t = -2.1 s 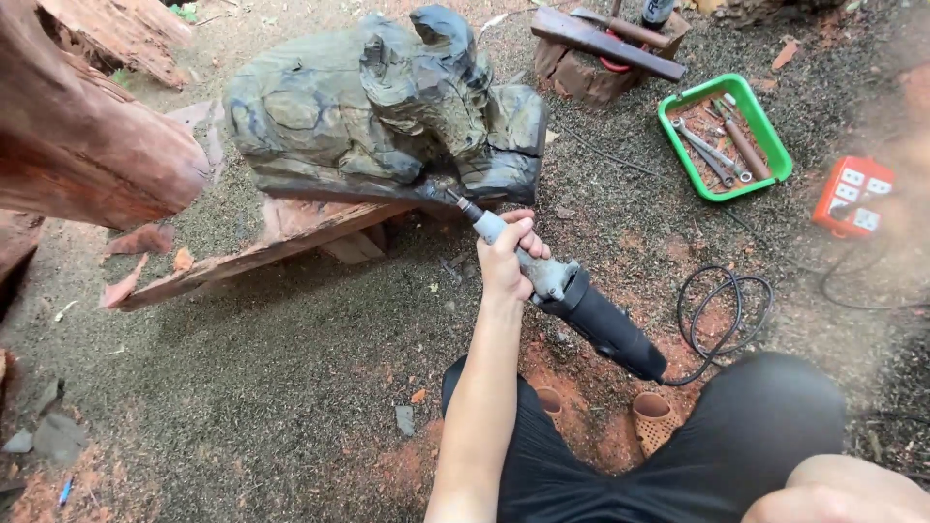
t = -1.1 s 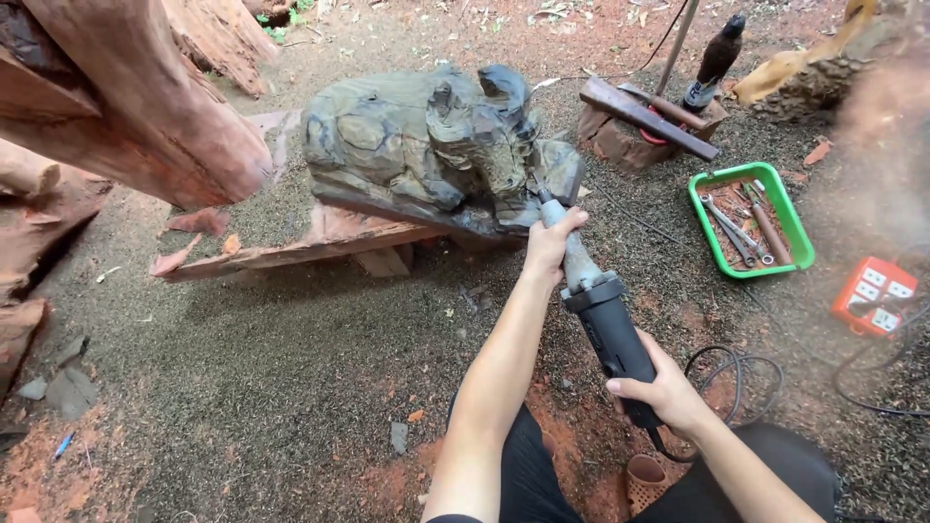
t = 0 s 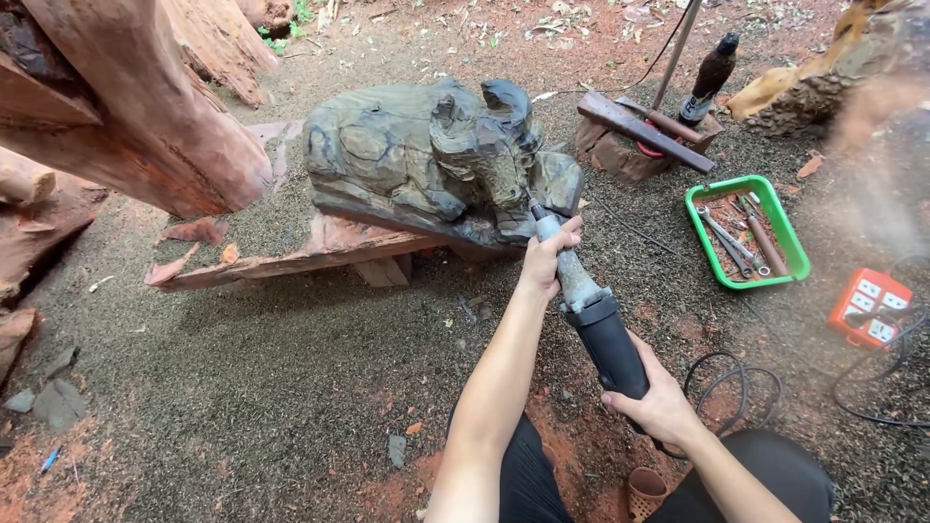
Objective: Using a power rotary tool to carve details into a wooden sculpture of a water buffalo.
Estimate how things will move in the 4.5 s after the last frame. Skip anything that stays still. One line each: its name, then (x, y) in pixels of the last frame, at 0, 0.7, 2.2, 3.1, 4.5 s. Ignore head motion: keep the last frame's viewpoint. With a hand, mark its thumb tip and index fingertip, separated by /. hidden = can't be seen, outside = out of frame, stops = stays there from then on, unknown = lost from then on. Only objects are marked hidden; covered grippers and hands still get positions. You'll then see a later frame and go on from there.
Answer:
black and gray corded rotary tool: (593, 312) (588, 281) (585, 289) (584, 288) (592, 272)
left hand: (571, 241)/(578, 220) (567, 210)/(584, 207) (567, 212)/(572, 210) (571, 218)/(583, 201) (574, 204)/(571, 200)
right hand: (610, 402)/(623, 331) (610, 372)/(604, 324) (597, 382)/(605, 318) (598, 384)/(608, 315) (609, 366)/(608, 322)

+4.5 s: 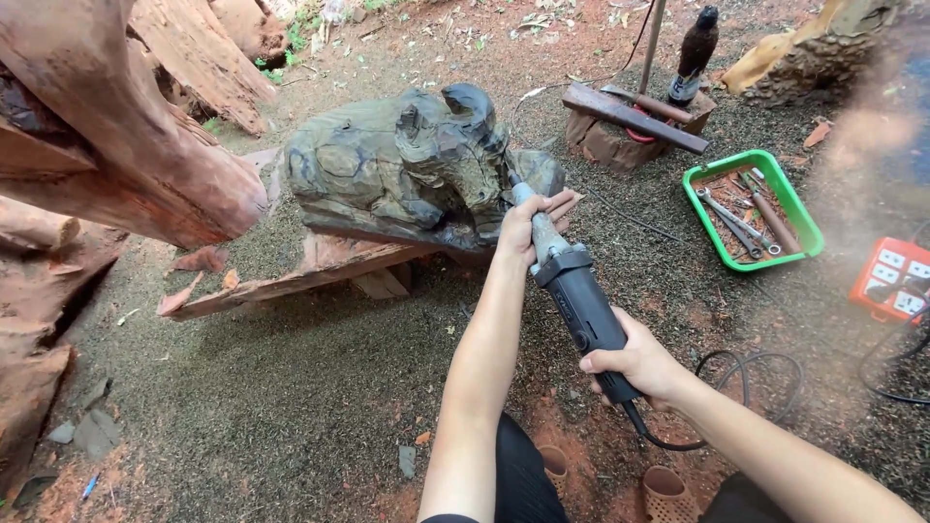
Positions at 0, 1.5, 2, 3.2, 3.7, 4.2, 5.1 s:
right hand: (582, 365)/(583, 320) (595, 366)/(593, 311) (598, 363)/(595, 309) (602, 363)/(600, 307) (602, 365)/(605, 302) (574, 359)/(579, 312) (586, 361)/(591, 303)

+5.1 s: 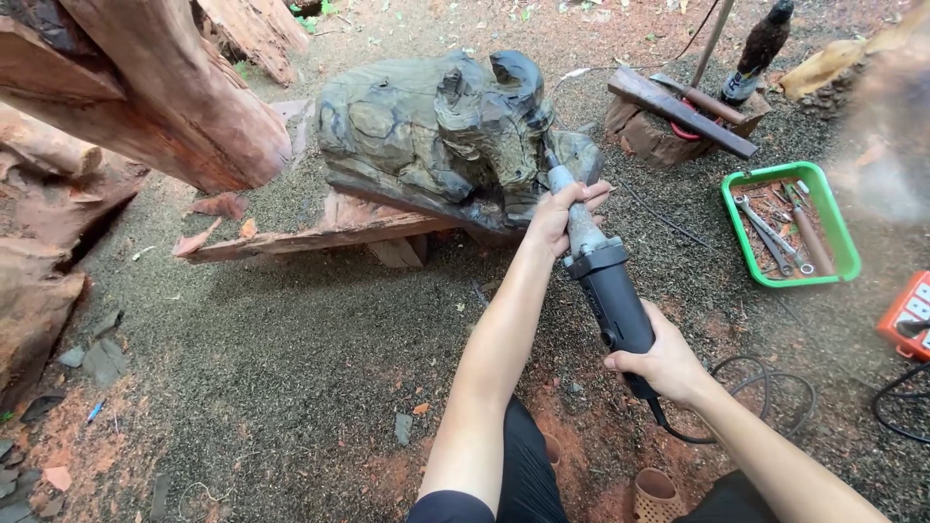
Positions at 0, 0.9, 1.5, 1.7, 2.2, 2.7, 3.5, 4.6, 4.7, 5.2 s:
right hand: (607, 361)/(619, 303) (609, 361)/(623, 301) (593, 361)/(605, 315) (594, 353)/(607, 308) (598, 356)/(614, 303) (604, 358)/(624, 298) (600, 360)/(627, 296) (602, 356)/(596, 317) stops

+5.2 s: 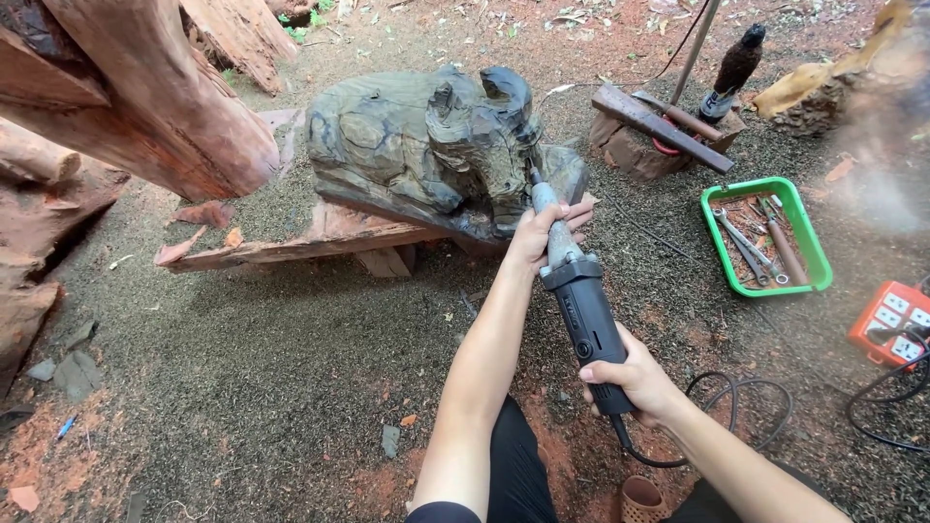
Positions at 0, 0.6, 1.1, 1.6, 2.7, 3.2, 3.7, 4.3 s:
right hand: (589, 376)/(585, 330) (587, 377)/(589, 331) (584, 382)/(595, 326) (589, 386)/(594, 336) (587, 385)/(603, 324) stops

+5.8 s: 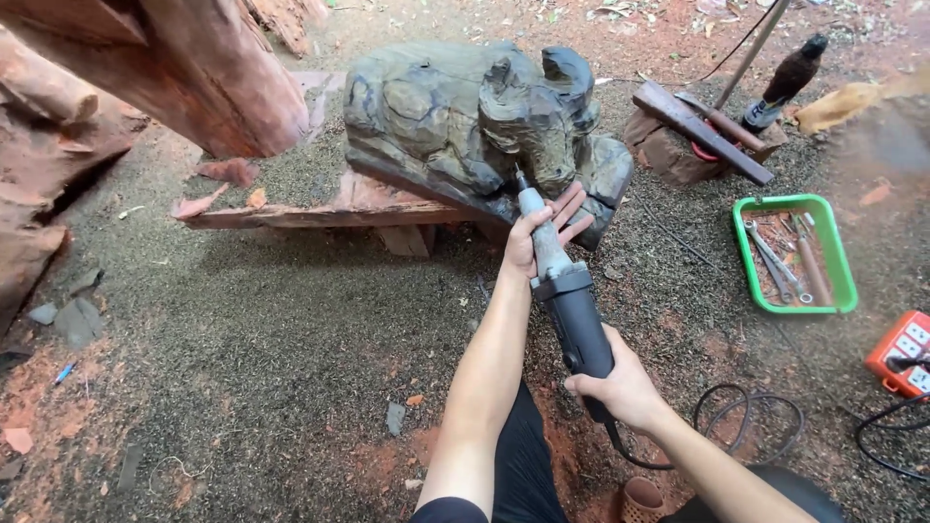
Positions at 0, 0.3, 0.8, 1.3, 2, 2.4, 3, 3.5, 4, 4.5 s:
left hand: (547, 214)/(552, 208) (545, 205)/(565, 192) (549, 206)/(549, 208) (551, 204)/(569, 210) (552, 203)/(555, 214) (555, 205)/(557, 215) (556, 205)/(558, 213) (557, 207)/(558, 218) (560, 206)/(561, 216) (562, 206)/(565, 214)

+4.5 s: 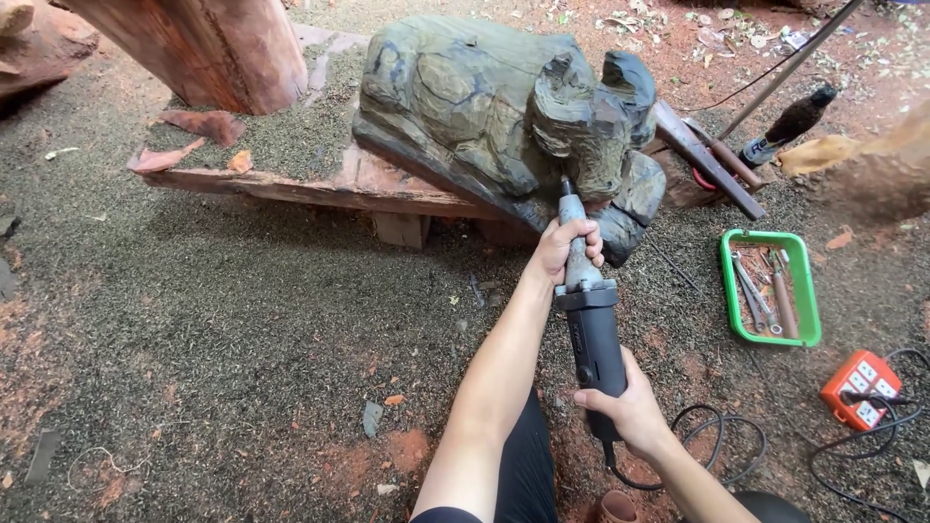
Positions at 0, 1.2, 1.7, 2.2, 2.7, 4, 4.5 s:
black and gray corded rotary tool: (587, 301) (591, 309) (589, 309) (590, 307) (580, 299) (573, 324) (576, 325)
left hand: (590, 224)/(591, 233) (596, 232)/(594, 238) (596, 233)/(594, 237) (598, 233)/(594, 237) (571, 231)/(564, 235) (580, 250)/(597, 214) (584, 250)/(595, 229)
right hand: (582, 400)/(595, 346) (583, 406)/(599, 353) (579, 406)/(595, 355) (579, 404)/(596, 351) (567, 399)/(589, 339) (563, 422)/(586, 359) (563, 422)/(586, 361)

